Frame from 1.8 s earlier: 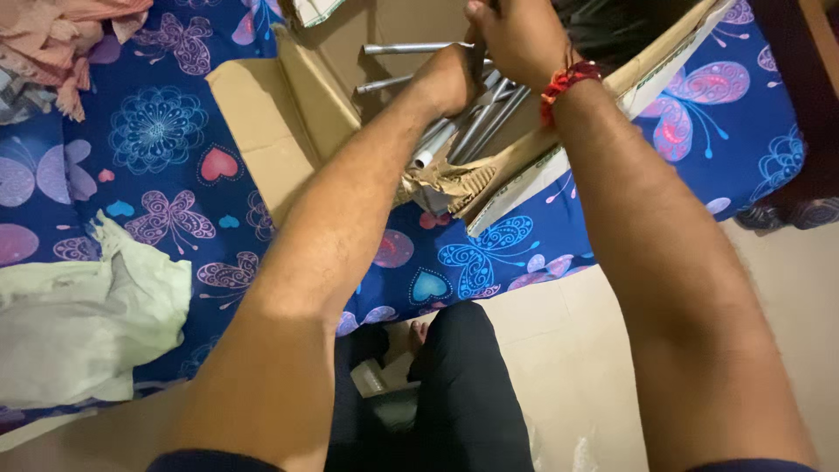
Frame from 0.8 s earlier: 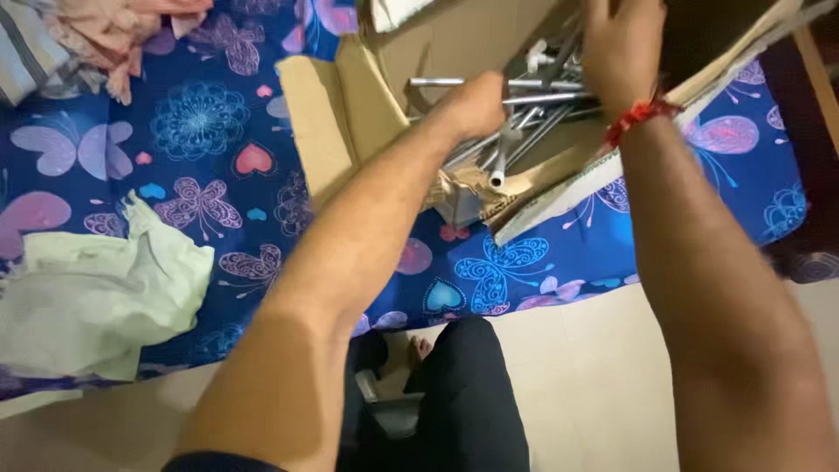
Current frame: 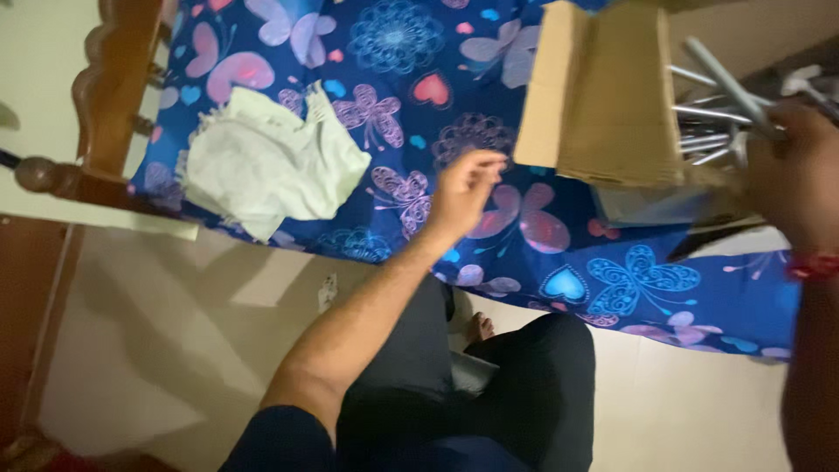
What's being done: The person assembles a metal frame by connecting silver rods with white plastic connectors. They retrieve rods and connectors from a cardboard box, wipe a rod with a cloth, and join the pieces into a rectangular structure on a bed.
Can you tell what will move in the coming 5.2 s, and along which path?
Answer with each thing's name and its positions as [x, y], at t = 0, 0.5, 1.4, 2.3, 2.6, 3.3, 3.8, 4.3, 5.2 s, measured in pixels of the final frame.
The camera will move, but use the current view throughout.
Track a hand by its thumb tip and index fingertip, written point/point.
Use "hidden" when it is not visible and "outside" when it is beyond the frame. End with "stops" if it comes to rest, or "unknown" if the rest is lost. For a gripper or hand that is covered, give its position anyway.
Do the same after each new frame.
pale green fringed cloth: [273, 164] [273, 164] [273, 164] [273, 164] [273, 164] [273, 164] [273, 164] [273, 164] [256, 158]
long silver rod: hidden hidden [726, 119] [770, 100] outside [608, 146] [457, 139] [420, 162] [433, 145]
left hand: [493, 170]/[498, 158] [390, 200]/[391, 193] [635, 205]/[661, 164] [629, 205]/[647, 186] [627, 201]/[645, 180] [584, 200]/[600, 192] [454, 183]/[480, 182] [421, 179]/[430, 177] [359, 189]/[341, 167]
right hand: [753, 136]/[762, 120] [759, 140]/[768, 105] [653, 108]/[641, 78] [674, 76]/[675, 77] [817, 1]/outside [498, 331]/[487, 303] [474, 298]/[469, 282] [485, 252]/[484, 237] [427, 217]/[441, 220]

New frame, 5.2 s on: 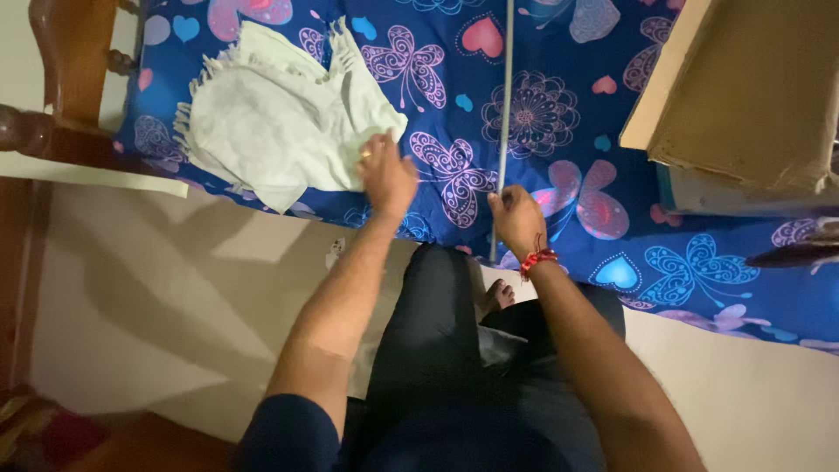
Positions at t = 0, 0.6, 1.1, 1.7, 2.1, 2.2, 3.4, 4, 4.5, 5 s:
pale green fringed cloth: [288, 118] [374, 170] [572, 146] [746, 164] [543, 171] [545, 172] [562, 115] [612, 42] [568, 150] [546, 177]
long silver rod: [506, 111] [491, 102] [493, 94] [424, 114] [534, 56] [546, 57] [599, 106] [621, 84] [550, 56] [407, 73]
left hand: [410, 160]/[392, 133] [484, 212]/[486, 195] [492, 202]/[484, 201] [422, 209]/[434, 199] [483, 224]/[493, 238] [484, 229]/[495, 243] [501, 258]/[496, 255] [528, 246]/[530, 252] [540, 116]/[540, 113] [399, 43]/[417, 64]
right hand: [492, 196]/[504, 199] [499, 166]/[487, 165] [787, 110]/[812, 62] [824, 219]/[806, 144] [551, 207]/[517, 178] [549, 203]/[521, 180] [637, 92]/[607, 79] [685, 62]/[639, 49] [576, 144]/[556, 160] [530, 237]/[526, 247]

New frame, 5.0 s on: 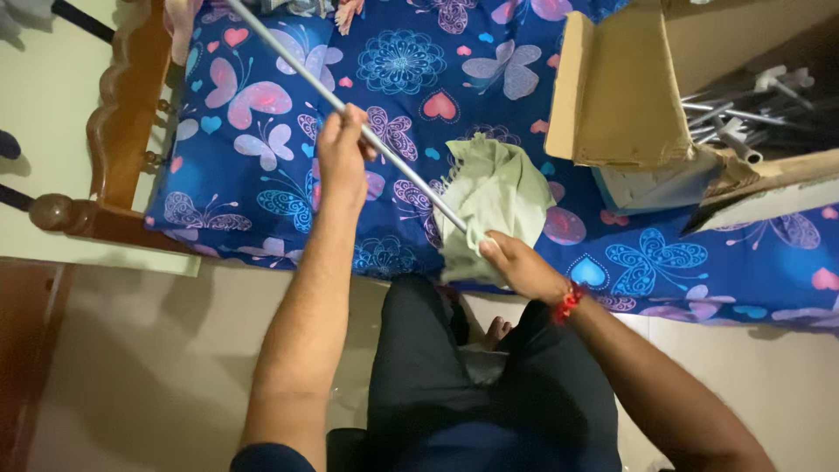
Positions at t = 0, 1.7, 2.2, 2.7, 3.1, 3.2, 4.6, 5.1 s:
open cardboard box: [714, 111] [714, 111] [714, 111] [779, 91] [705, 61] [684, 57] [555, 3] outside
pale green fringed cloth: [496, 203] hidden [274, 133] stops
long silver rod: [367, 134] [438, 235] [471, 234] [530, 242] [542, 196] [536, 191] [514, 179] [477, 212]
short silver rod: [743, 148] [743, 148] [743, 148] [743, 148] [743, 148] [743, 148] [743, 148] [421, 78]
long silver rod: hidden hidden hidden hidden hidden hidden [508, 30] [493, 21]
white plastic connector: [732, 131] [732, 131] [732, 131] [732, 131] [732, 131] [732, 131] [732, 131] [646, 61]
left hand: [353, 109]/[369, 123] [455, 230]/[464, 237] [470, 228]/[476, 233] [529, 238]/[534, 244] [542, 197]/[555, 194] [536, 194]/[549, 191] [470, 166]/[477, 162] [476, 213]/[483, 215]

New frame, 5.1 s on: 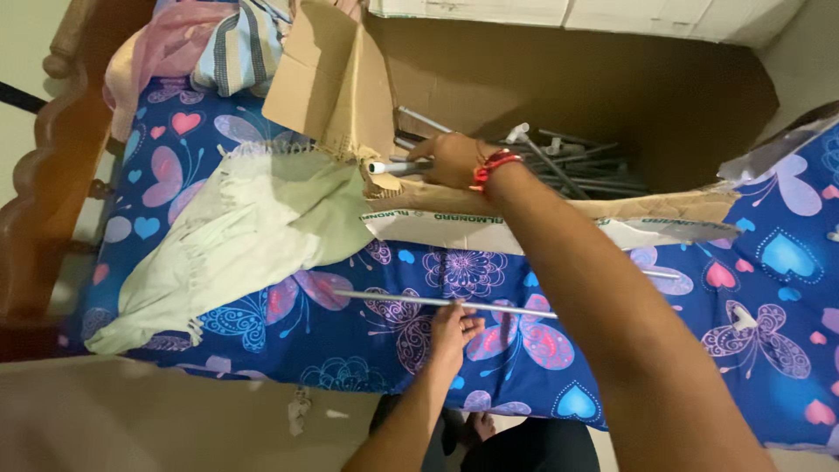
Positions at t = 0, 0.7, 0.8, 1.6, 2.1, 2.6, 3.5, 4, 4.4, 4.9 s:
long silver rod: [459, 304] [481, 311] stops
short silver rod: [400, 168] [591, 39] [607, 47] [646, 78] [522, 117] [531, 110] [621, 83] hidden hidden hidden
long silver rod: [482, 150] [460, 138] [456, 148] [472, 135] [471, 98] [423, 155] [503, 126] [482, 124] [455, 157] hidden
white plastic connector: [468, 146] [523, 94] [523, 107] [571, 111] [485, 55] [402, 44] hidden hidden hidden hidden
left hand: [457, 302]/[464, 303] [446, 249]/[452, 248] [464, 204]/[463, 193] [563, 112]/[564, 88] [481, 72]/[479, 38] [413, 58]/[418, 62] [445, 85]/[444, 86] [425, 93]/[427, 88] [435, 124]/[434, 110] [468, 184]/[464, 135]
right hand: [432, 174]/[415, 160] [555, 45]/[553, 41] [561, 57]/[561, 56] [649, 48]/[645, 54] [502, 132]/[506, 125] [528, 130]/[532, 125] [586, 105]/[573, 106] [593, 133]/[596, 102] [555, 163]/[553, 152] [526, 151]/[533, 142]

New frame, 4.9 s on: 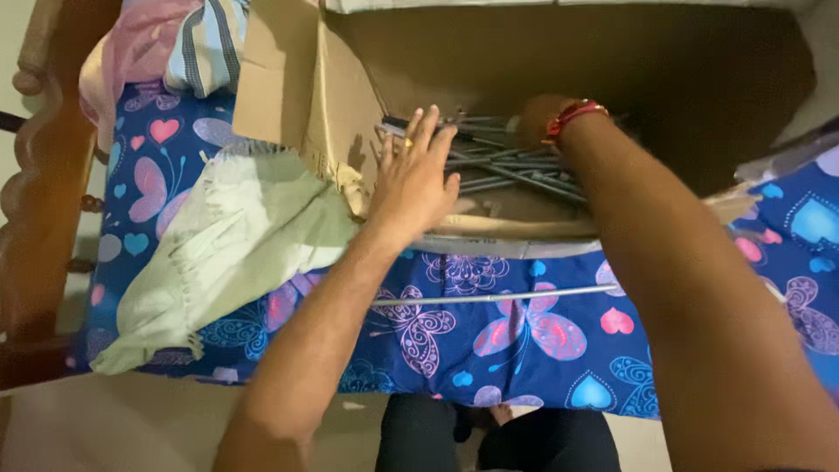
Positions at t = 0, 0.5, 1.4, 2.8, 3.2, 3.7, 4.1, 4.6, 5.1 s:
long silver rod: [557, 178] [556, 189] [547, 152] [576, 137] [568, 130] [611, 129] [577, 111] [497, 150] hidden
white plastic connector: [514, 128] [506, 124] [467, 108] [444, 109] [429, 113] [360, 99] [387, 220] [374, 332] [408, 348]
left hand: [454, 182]/[447, 131] [444, 201]/[440, 164] [462, 94]/[472, 105] [424, 86]/[430, 85] [409, 88]/[416, 86] [348, 81]/[357, 81] [376, 228]/[382, 201] [368, 338]/[377, 321] [404, 356]/[402, 334]
right hand: [520, 139]/[527, 129] [513, 135]/[518, 131] [479, 152]/[490, 136] [445, 138]/[477, 133] [438, 139]/[464, 126] [480, 137]/[484, 121] [500, 135]/[505, 125] [504, 166]/[504, 146] [474, 293]/[459, 286]

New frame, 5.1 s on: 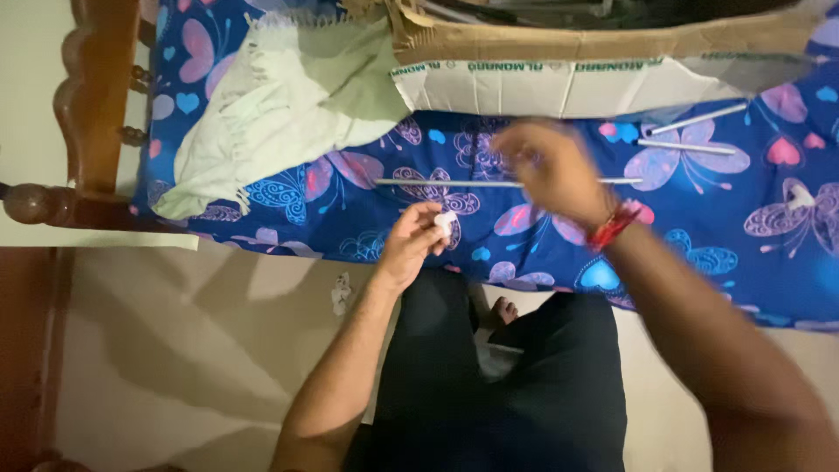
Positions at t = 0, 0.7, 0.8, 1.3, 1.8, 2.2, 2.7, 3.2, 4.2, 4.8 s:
long silver rod: [507, 184] [507, 184] [507, 184] [518, 184] [515, 189] [498, 212] [491, 226] [489, 226] stops
white plastic connector: [444, 222] [556, 234] [577, 234] [630, 238] [646, 241] [642, 240] [645, 233] [656, 238] [644, 224] [648, 215]
left hand: [439, 229]/[438, 211] [522, 223]/[523, 214] [536, 212]/[535, 202] [550, 193]/[558, 178] [540, 200]/[551, 189] [525, 218]/[537, 206] [523, 225]/[534, 212] stops
right hand: [518, 155]/[504, 145] [553, 239]/[559, 227] [574, 237]/[581, 225] [644, 238]/[627, 229] [643, 243]/[637, 229] [660, 233]/[649, 221] [639, 240]/[651, 215] [684, 228]/[648, 224] [635, 234]/[639, 211] [661, 224]/[649, 202]

